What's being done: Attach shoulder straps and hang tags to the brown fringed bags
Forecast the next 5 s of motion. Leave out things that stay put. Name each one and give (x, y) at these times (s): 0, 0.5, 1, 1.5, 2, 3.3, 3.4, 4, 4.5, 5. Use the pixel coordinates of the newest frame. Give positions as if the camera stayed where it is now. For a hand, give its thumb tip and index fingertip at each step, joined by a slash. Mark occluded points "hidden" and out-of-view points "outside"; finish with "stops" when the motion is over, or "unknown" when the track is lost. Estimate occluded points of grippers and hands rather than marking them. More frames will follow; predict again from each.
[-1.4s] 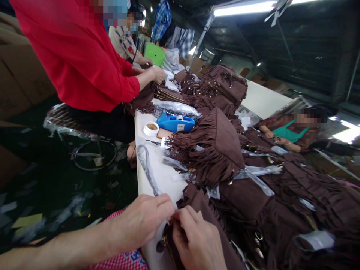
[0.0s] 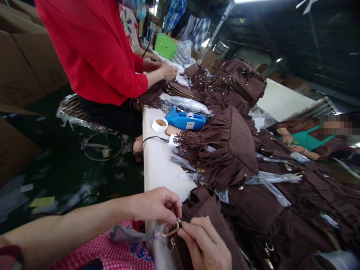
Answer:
brown fringed bag: (205, 229) (207, 224) (209, 230) (206, 230) (212, 232) (211, 231) (211, 231) (213, 230) (214, 234) (212, 235)
kraft hang tag with string: hidden (190, 231) (189, 225) (185, 226) (192, 233) (188, 230) (188, 230) (187, 231) (185, 228) (184, 225)
left hand: (175, 225)/(180, 221) (176, 203)/(176, 207) (185, 189)/(185, 192) (186, 187)/(183, 191) (183, 212)/(181, 207) (181, 201)/(178, 203) (181, 202)/(177, 203) (183, 200)/(178, 203) (184, 200)/(178, 203) (184, 195)/(176, 197)
right hand: (185, 231)/(180, 231) (183, 231)/(183, 210) (186, 203)/(181, 207) (182, 202)/(178, 208) (189, 202)/(186, 213) (188, 199)/(186, 210) (189, 198)/(186, 209) (181, 202)/(176, 197) (187, 201)/(182, 207) (190, 204)/(186, 205)

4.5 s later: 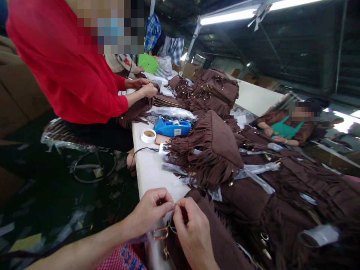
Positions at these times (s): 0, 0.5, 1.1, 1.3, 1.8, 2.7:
brown fringed bag: (207, 234) (206, 236) (207, 234) (208, 236) (203, 234) (202, 240)
left hand: (176, 206)/(171, 210) (175, 201)/(168, 205) (177, 207)/(173, 212) (177, 202)/(171, 206) (174, 205)/(172, 208) (181, 228)/(185, 223)
right hand: (180, 207)/(176, 214) (184, 209)/(180, 212) (180, 207)/(176, 217) (186, 204)/(182, 211) (188, 237)/(185, 222) (189, 213)/(183, 209)

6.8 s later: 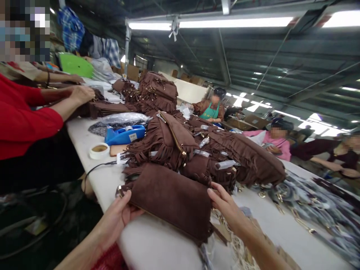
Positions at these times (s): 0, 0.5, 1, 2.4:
brown fringed bag: (172, 201) (172, 201) (170, 199) (165, 210)
left hand: (135, 189)/(140, 183) (137, 207)/(131, 220) (165, 211)/(160, 224) (116, 194)/(112, 199)
right hand: (208, 187)/(206, 185) (218, 244)/(216, 228) (213, 261)/(202, 244) (190, 249)/(192, 239)

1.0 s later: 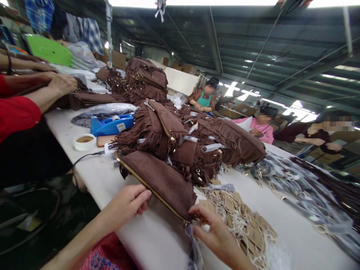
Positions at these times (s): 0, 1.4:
brown fringed bag: (159, 182) (154, 192)
left hand: (152, 192)/(148, 204) (105, 182)/(101, 187)
right hand: (198, 229)/(188, 217) (178, 223)/(180, 215)

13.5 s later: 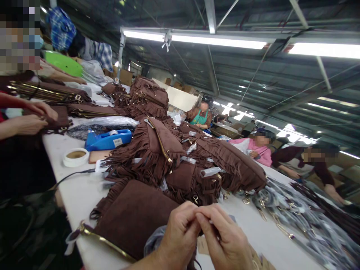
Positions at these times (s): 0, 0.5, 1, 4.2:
brown fringed bag: (135, 218) (150, 230) (153, 231) hidden
plastic-wrapped shoulder strap: (156, 242) outside outside hidden
left hand: (209, 215)/(213, 228) (130, 266)/(153, 235) (157, 215)/(152, 217) unknown

